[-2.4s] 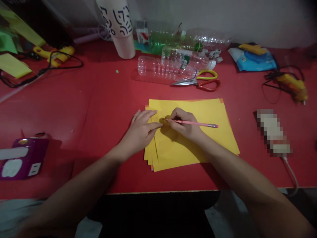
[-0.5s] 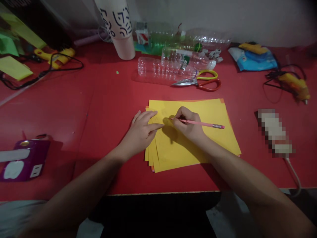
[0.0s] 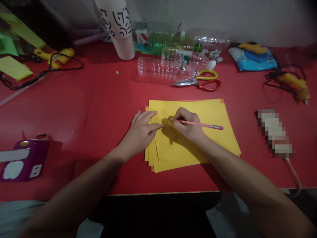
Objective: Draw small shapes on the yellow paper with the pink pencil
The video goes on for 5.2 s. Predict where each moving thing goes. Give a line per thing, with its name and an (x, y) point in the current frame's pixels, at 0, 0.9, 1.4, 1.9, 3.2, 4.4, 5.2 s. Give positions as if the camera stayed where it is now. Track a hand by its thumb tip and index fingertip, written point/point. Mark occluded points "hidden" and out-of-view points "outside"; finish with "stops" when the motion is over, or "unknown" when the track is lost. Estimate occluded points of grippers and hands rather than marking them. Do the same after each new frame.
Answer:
pink pencil: (197, 124) (194, 126) (202, 117) (196, 124) (193, 123) (195, 124) (196, 124)
left hand: (154, 127)/(162, 127) (155, 127)/(162, 127) (154, 127)/(162, 126) (157, 128)/(157, 115) (158, 129)/(157, 119) stops
right hand: (173, 121)/(178, 122) (170, 124)/(175, 126) (175, 112)/(180, 118) (170, 123)/(174, 124) (167, 120)/(172, 123) (170, 122)/(175, 124) (170, 123)/(176, 124)

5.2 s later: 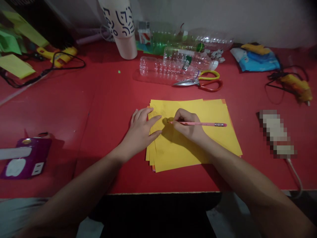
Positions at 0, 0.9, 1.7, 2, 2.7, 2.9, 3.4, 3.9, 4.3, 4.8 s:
pink pencil: (198, 124) (193, 125) (193, 126) (194, 126) (197, 125) (197, 125) (196, 127) (193, 129) (193, 129) (206, 115)
right hand: (172, 122)/(178, 124) (168, 122)/(172, 124) (169, 121)/(172, 124) (170, 121)/(174, 124) (173, 121)/(178, 122) (173, 121)/(178, 123) (172, 123)/(175, 125) (169, 125)/(173, 127) (169, 126)/(172, 128) (178, 109)/(181, 116)

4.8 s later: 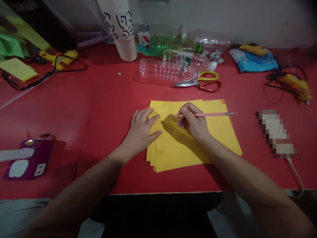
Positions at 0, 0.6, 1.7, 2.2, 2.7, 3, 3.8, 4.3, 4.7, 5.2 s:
pink pencil: (205, 115) (196, 127) (196, 126) (196, 126) (198, 125) (199, 124) (199, 124) (197, 126) (194, 127) (195, 128)
right hand: (178, 109)/(181, 116) (172, 127)/(176, 129) (172, 125)/(176, 127) (171, 123)/(176, 125) (173, 125)/(179, 126) (174, 126)/(180, 127) (175, 126)/(180, 127) (173, 127)/(177, 128) stops

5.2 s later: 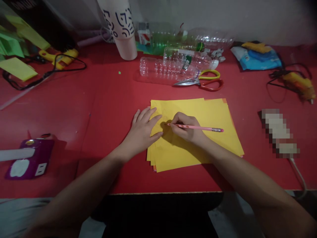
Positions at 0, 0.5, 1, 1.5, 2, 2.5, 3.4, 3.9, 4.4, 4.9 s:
pink pencil: (196, 128) (199, 126) (200, 126) (199, 127) (197, 129) (197, 130) (208, 117) (198, 128) (196, 128) (195, 129)
right hand: (171, 126)/(175, 128) (174, 125)/(178, 127) (176, 124)/(180, 127) (175, 126)/(179, 127) (173, 129)/(176, 130) (172, 130)/(175, 131) (178, 115)/(182, 121) (172, 130)/(175, 130) (171, 131)/(174, 133) (170, 131)/(174, 133)

